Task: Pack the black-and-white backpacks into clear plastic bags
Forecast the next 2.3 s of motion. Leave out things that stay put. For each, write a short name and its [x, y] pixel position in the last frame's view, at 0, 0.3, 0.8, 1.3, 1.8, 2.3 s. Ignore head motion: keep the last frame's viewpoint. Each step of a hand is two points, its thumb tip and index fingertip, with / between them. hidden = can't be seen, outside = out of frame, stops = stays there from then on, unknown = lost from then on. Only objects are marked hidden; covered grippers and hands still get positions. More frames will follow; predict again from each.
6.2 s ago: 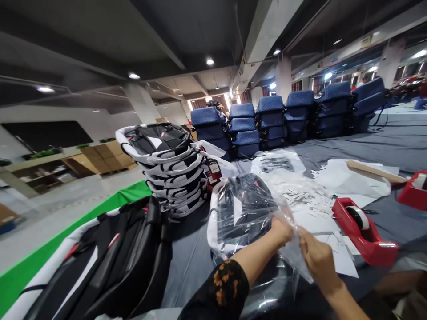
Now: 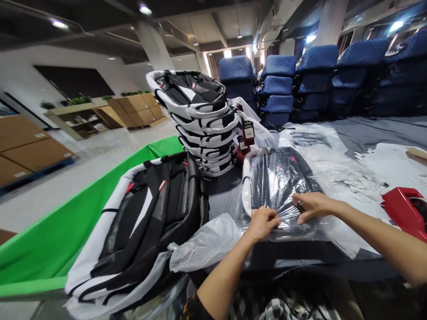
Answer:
strip of clear tape: hidden hidden hidden hidden outside [335, 230]
left hand: [279, 220]/[276, 226] [280, 219]/[277, 226] [259, 221]/[260, 223] [258, 220]/[257, 222] [258, 219]/[254, 222] [260, 221]/[259, 221]
right hand: [297, 221]/[299, 207] [299, 222]/[305, 216] [297, 234]/[300, 221] outside outside [330, 226]/[333, 234]

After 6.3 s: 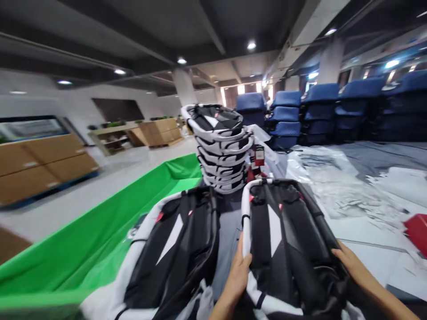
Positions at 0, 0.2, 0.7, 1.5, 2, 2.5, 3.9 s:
black-and-white backpack: [290, 249] [294, 229] [292, 250] stops
clear plastic bag: hidden hidden [319, 163] [315, 165] [279, 173] [277, 197] [283, 186]
left hand: [247, 257]/[241, 233] [273, 217]/[270, 199] [291, 223]/[288, 202] [289, 224]/[288, 202] [303, 204]/[292, 195] [264, 218]/[264, 227] [250, 179]/[248, 188]

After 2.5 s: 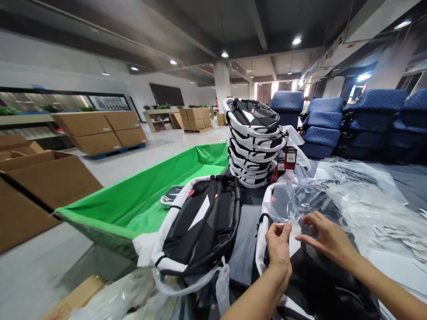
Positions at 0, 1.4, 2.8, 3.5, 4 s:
clear plastic bag: [307, 203] [313, 192] [313, 209] [319, 235] [325, 264]
left hand: [292, 219]/[287, 227] [278, 178]/[275, 187] [263, 206]/[261, 214] unknown
right hand: [296, 225]/[302, 221] [364, 204]/[373, 211] [358, 246]/[348, 237] unknown

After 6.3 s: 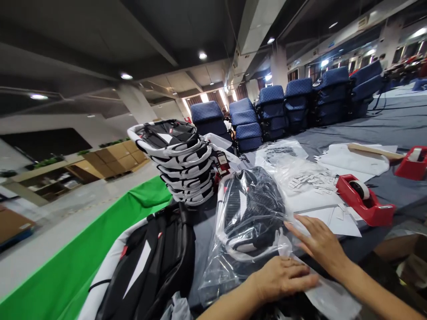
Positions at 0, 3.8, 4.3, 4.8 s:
clear plastic bag: [250, 227] [265, 233] [263, 228] [262, 224]
left hand: [308, 289]/[320, 287] [192, 308]/[207, 300] [210, 260]/[206, 253] [256, 260]/[247, 257]

